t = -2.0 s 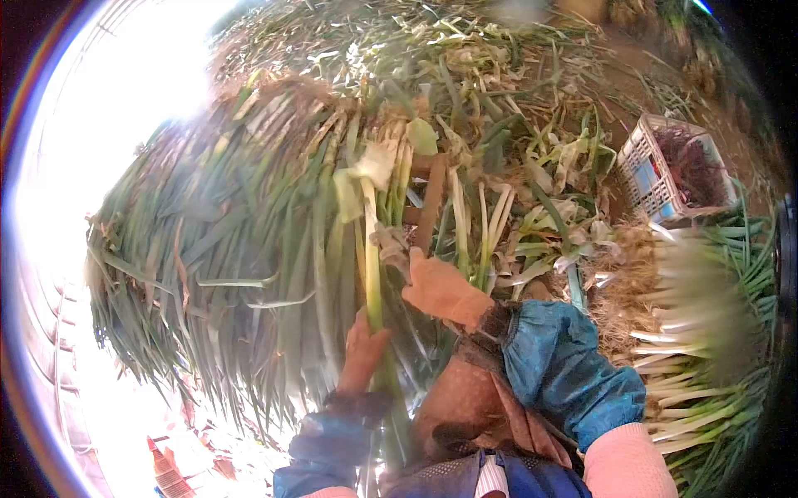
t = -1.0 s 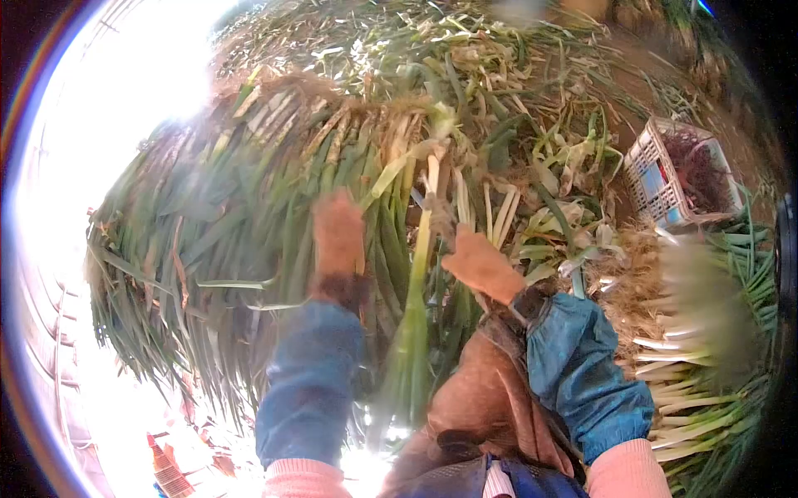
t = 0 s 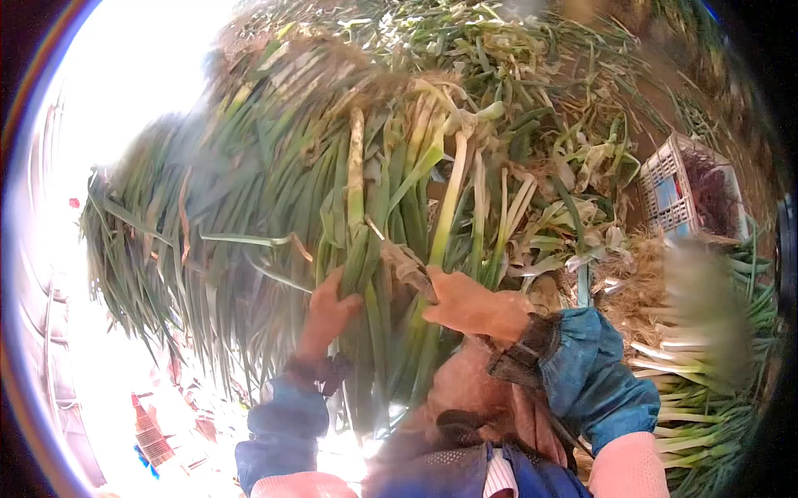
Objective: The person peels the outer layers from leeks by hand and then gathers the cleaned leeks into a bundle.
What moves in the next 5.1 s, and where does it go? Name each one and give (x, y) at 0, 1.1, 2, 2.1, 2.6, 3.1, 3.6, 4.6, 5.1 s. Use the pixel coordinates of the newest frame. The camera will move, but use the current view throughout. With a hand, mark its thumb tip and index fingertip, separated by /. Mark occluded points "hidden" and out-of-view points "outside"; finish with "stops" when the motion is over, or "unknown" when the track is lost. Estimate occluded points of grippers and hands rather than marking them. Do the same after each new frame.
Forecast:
air nozzle peeling gun: (404, 265) (405, 240) (403, 235) (395, 253) (394, 252) (395, 232) (402, 225) (446, 207) (445, 200)
leek: (355, 237) (347, 205) (361, 205) (354, 206) (351, 224) (367, 255) (381, 262) (429, 227) (461, 269)
left hand: (358, 297)/(350, 268) (354, 217)/(349, 221) (367, 212)/(367, 203) (359, 219)/(358, 207) (357, 242)/(345, 228) (355, 281)/(348, 263) (363, 283)/(356, 268) (391, 245)/(385, 225) (420, 285)/(414, 259)
right hand: (428, 310)/(438, 289) (420, 283)/(434, 267) (423, 280)/(433, 263) (421, 292)/(429, 275) (419, 300)/(429, 267) (414, 278)/(427, 254) (419, 260)/(430, 239) (448, 245)/(465, 226) (452, 244)/(469, 225)

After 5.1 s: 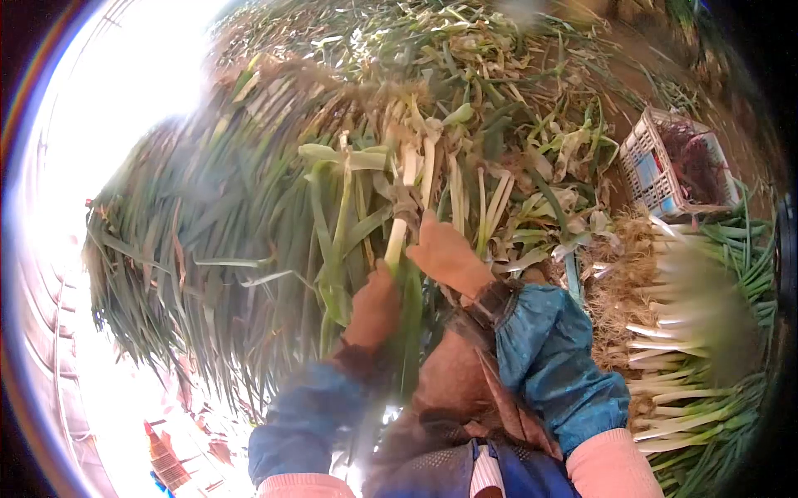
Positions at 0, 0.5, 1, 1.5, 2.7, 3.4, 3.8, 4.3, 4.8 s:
air nozzle peeling gun: (407, 205) (390, 254) (373, 296) (387, 253) (406, 210) (400, 219) (387, 225) (385, 249) (384, 255)
leek: (390, 264) (376, 271) (376, 271) (376, 271) hidden hidden hidden hidden hidden
thin leek: (340, 230) (333, 238) (324, 245) (352, 260) (414, 240) stops
leek: hidden hidden hidden hidden hidden (354, 197) (356, 195) (355, 221) (350, 265)
left hand: (393, 288)/(385, 264) (339, 250)/(334, 247) (336, 257)/(331, 248) (368, 284)/(357, 273) (361, 218)/(348, 216) (354, 233)/(350, 234) (370, 209)/(353, 207) (367, 237)/(350, 230) (366, 295)/(353, 275)
right hand: (417, 246)/(432, 226) (405, 295)/(417, 276) (400, 339)/(411, 315) (406, 294)/(418, 271) (410, 249)/(427, 231) (413, 257)/(427, 243) (397, 264)/(409, 252) (398, 289)/(409, 273) (401, 298)/(414, 277)

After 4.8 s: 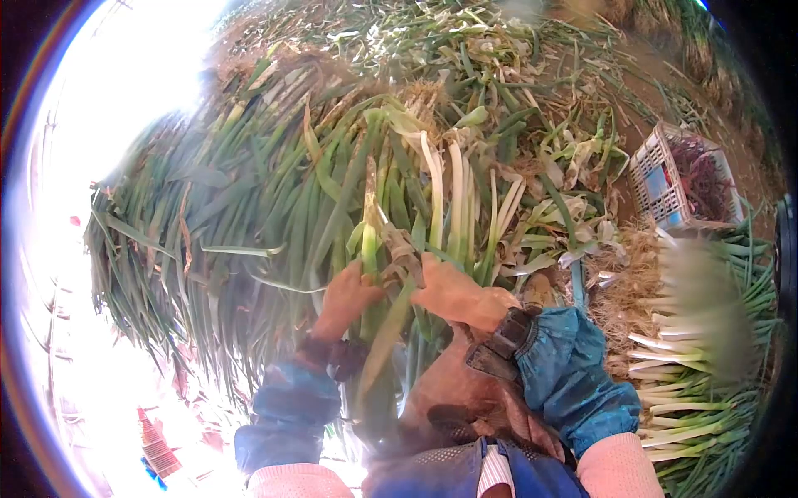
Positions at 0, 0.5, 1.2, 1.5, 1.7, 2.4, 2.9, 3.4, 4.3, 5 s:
air nozzle peeling gun: (401, 251) (397, 262) (401, 234) (439, 220) (419, 233) (383, 276) (400, 253) (401, 264) (407, 256) (416, 240)
leek: (369, 259) (371, 271) (366, 307) (398, 270) (406, 252) stops
leek: hidden hidden hidden (335, 233) (335, 233) (345, 225) (353, 205) (350, 210) (369, 212) (388, 235)
left hand: (379, 291)/(366, 270) (382, 301)/(366, 283) (379, 339)/(367, 311) (408, 268)/(398, 249) (352, 255)/(338, 246) (354, 248)/(338, 238) (366, 218)/(351, 202) (369, 217)/(360, 203) (371, 230)/(362, 216) (389, 276)/(373, 236)
right hand: (416, 295)/(429, 275) (419, 300)/(430, 281) (409, 271)/(422, 255) (443, 259)/(457, 242) (426, 275)/(441, 249) (407, 316)/(416, 293) (418, 295)/(431, 271) (416, 304)/(429, 285) (420, 293)/(434, 272) (429, 277)/(440, 264)

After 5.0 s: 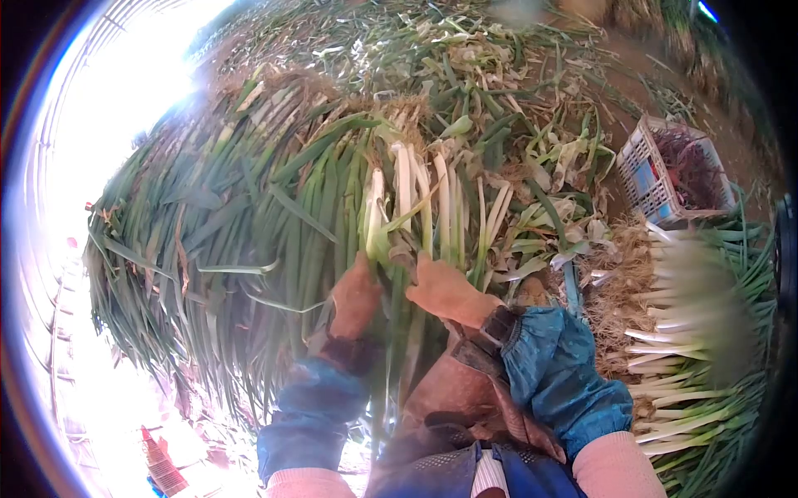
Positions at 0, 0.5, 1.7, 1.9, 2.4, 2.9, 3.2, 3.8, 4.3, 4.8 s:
air nozzle peeling gun: (403, 253) (408, 244) (424, 224) (407, 235) (393, 251) (394, 264) (390, 268) (400, 271) (402, 247) (390, 263)
leek: (373, 249) (378, 228) (414, 254) stops
leek: hidden hidden (352, 211) (352, 211) (363, 212) (355, 262) (331, 259) (337, 267) (365, 316) (353, 345)
left hand: (379, 288)/(362, 250) (377, 261)/(365, 231) (416, 299)/(418, 288) (368, 217)/(363, 211) (363, 227)/(354, 223) (366, 284)/(362, 275) (362, 252)/(367, 247) (366, 268)/(372, 258) (386, 340)/(386, 320) (382, 373)/(379, 355)
right hand: (417, 287)/(427, 274) (419, 272)/(431, 262) (426, 257)/(441, 243) (416, 271)/(429, 260) (406, 287)/(417, 270) (410, 300)/(420, 282) (410, 305)/(422, 291) (417, 310)/(428, 290) (416, 289)/(428, 271) (406, 305)/(414, 283)

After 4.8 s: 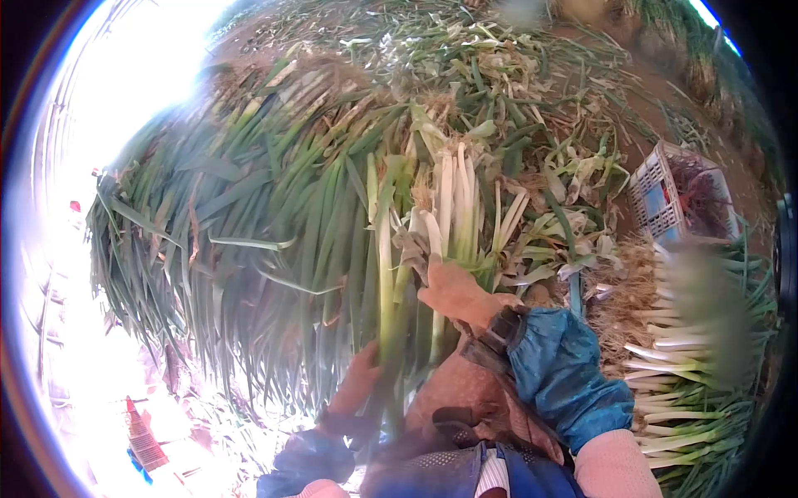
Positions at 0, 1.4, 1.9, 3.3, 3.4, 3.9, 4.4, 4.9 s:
leek: (438, 324) (438, 324) (438, 324) (432, 308) (428, 308) (426, 332) (425, 341) (408, 300)
leek: (387, 324) outside (314, 420) (389, 292) (392, 292) (416, 352) (426, 353) (398, 321)
thin white leek skin: hidden hidden hidden hidden hidden (486, 184) (501, 196) (601, 129)
left hand: (395, 361)/(392, 343) (359, 398)/(379, 377) (359, 393)/(387, 380) (392, 337)/(401, 317) (401, 334)/(410, 312) (413, 364)/(424, 349) (413, 371)/(424, 358) (406, 334)/(413, 318)
right hand: (427, 294)/(436, 274) (457, 213)/(449, 185) (448, 225)/(432, 207) (420, 225)/(436, 208) (414, 202)/(437, 173) (512, 106)/(511, 105) (494, 165)/(501, 159) (534, 136)/(547, 113)

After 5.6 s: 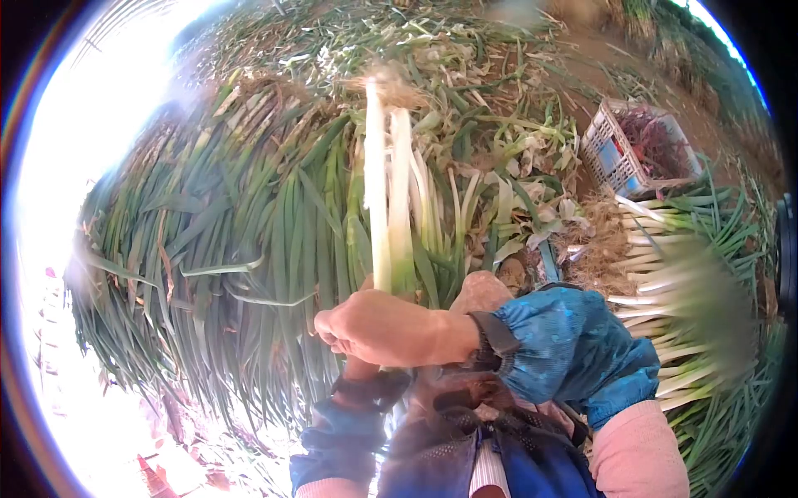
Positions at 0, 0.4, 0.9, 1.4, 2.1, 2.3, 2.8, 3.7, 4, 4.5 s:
leek: (401, 268) (406, 276) (451, 297) (439, 289) (413, 303) (436, 293) (720, 140) hidden hidden hidden
leek: (382, 268) (387, 269) (437, 291) (427, 282) (400, 297) (417, 287) (689, 96) hidden hidden hidden
left hand: (392, 291)/(402, 288) (382, 287)/(411, 300) (432, 310)/(447, 322) (415, 306)/(432, 315) (391, 317)/(385, 303) (412, 280)/(408, 273) (422, 258)/(420, 257) (492, 37)/(483, 39) (408, 222)/(404, 221) (464, 286)/(459, 275)
right hand: (336, 342)/(343, 341) (424, 211)/(406, 156) (436, 217)/(445, 204) (435, 217)/(441, 208) (441, 205)/(441, 194) (467, 218)/(474, 211) (761, 161)/(756, 154) (654, 271)/(661, 270) (550, 199)/(550, 191) (499, 321)/(502, 317)

